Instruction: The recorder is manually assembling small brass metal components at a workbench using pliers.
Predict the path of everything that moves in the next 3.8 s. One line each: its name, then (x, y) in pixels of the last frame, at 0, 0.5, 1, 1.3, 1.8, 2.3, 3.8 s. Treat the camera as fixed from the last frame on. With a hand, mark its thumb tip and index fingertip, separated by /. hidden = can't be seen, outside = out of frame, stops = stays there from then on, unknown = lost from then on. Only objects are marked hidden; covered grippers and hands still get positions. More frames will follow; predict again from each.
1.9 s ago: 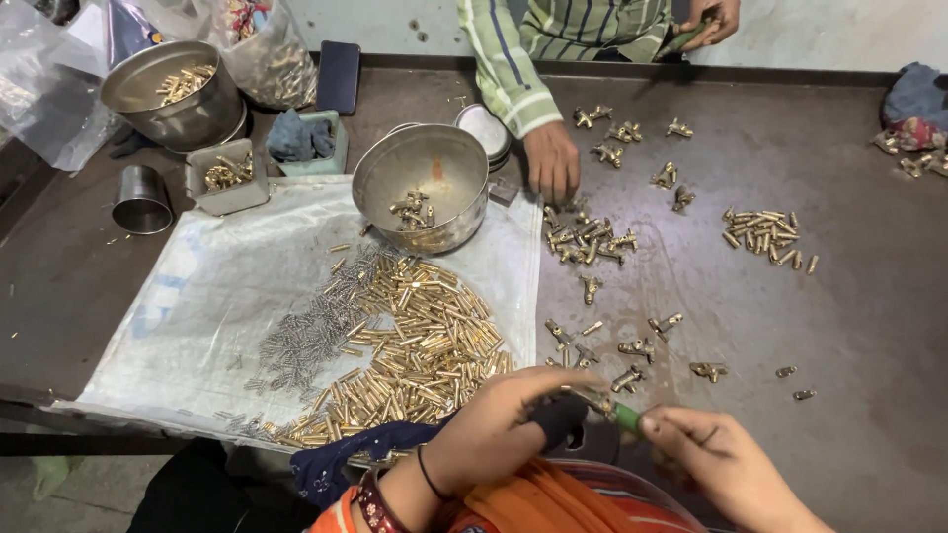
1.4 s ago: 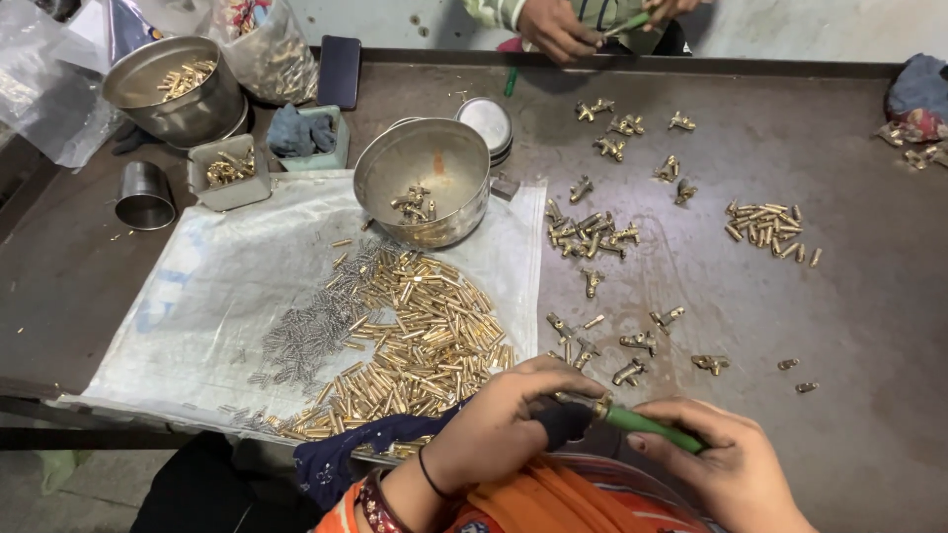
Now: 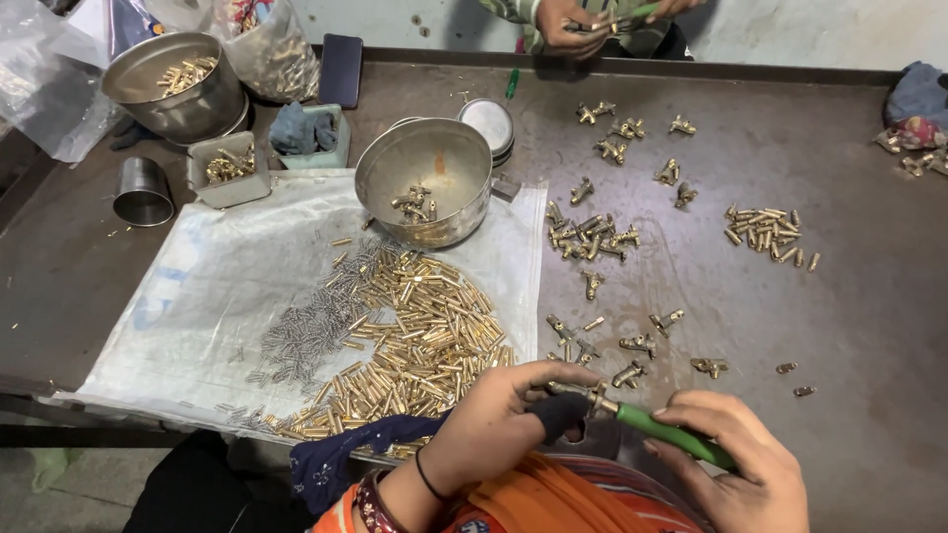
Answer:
green-handled tool: (661, 431) (641, 430) (648, 426) (647, 429) (635, 426) (635, 417) (612, 412)
brass valve fitting: (587, 394) (589, 404) (585, 400) (584, 403) (569, 387) (565, 384) (572, 404)
left hand: (568, 415)/(600, 387) (538, 435)/(600, 403) (539, 431)/(595, 397) (557, 427)/(596, 400) (557, 399)/(578, 381) (544, 380)/(564, 382) (557, 392)/(570, 423)
right hand: (653, 447)/(667, 414) (646, 452)/(648, 415) (646, 450)/(646, 411) (645, 451)/(647, 415) (655, 432)/(628, 437) (661, 429)/(638, 422) (646, 437)/(622, 403)

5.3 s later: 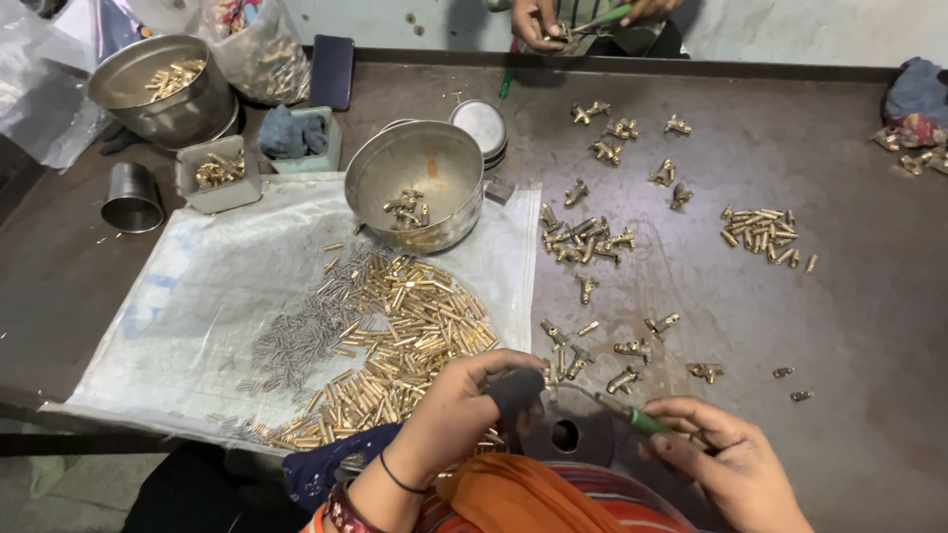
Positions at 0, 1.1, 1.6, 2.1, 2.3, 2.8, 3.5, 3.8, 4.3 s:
green-handled tool: (643, 420) (737, 422) (665, 399) (634, 392) (624, 390) (630, 401) (694, 408) (774, 397) (775, 412)
brass valve fitting: (542, 385) hidden (606, 313) stops
brass valve fitting: (661, 323) (670, 312) (620, 352) (587, 372) (588, 378) (607, 385) (569, 349) (575, 352) hidden
brass valve fitting: (633, 349) (633, 349) (633, 349) (633, 349) (633, 349) (633, 349) (633, 349) (633, 349) (651, 340)
left hand: (530, 389)/(546, 374) (670, 314)/(682, 307) (606, 338)/(611, 319) (577, 357)/(595, 364) (572, 357)/(583, 381) (579, 388)/(608, 371) (556, 321)/(575, 329) (558, 355)/(572, 341) (634, 338)/(637, 335)
right hand: (662, 451)/(648, 420) (753, 449)/(748, 416) (686, 423)/(673, 390) (647, 410)/(648, 377) (642, 410)/(641, 380) (654, 407)/(637, 402) (699, 436)/(695, 398) (779, 420)/(785, 385) (783, 437)/(788, 409)

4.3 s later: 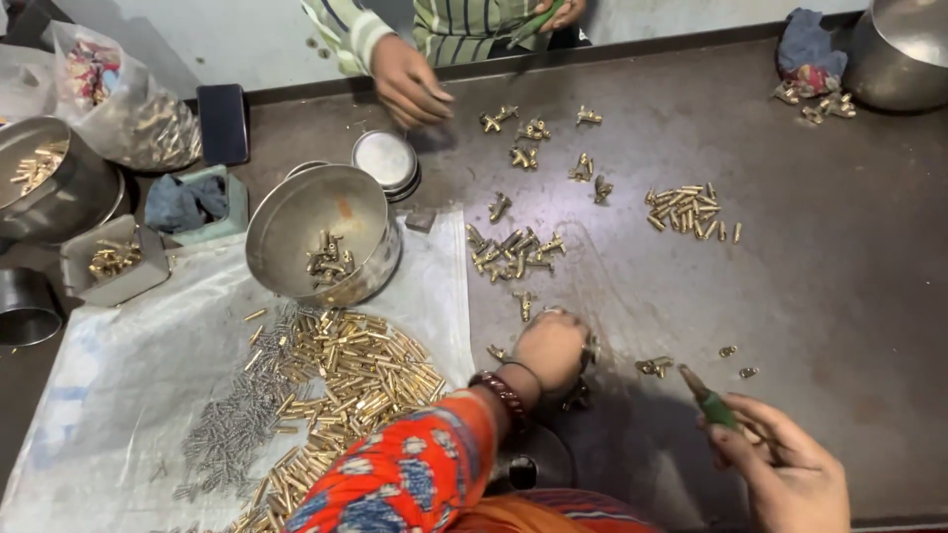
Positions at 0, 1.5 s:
green-handled tool: (715, 409) (571, 463)
brass valve fitting: (590, 349) (531, 470)
left hand: (573, 351)/(576, 346) (503, 475)/(537, 444)
right hand: (726, 435)/(727, 402) (589, 465)/(588, 488)

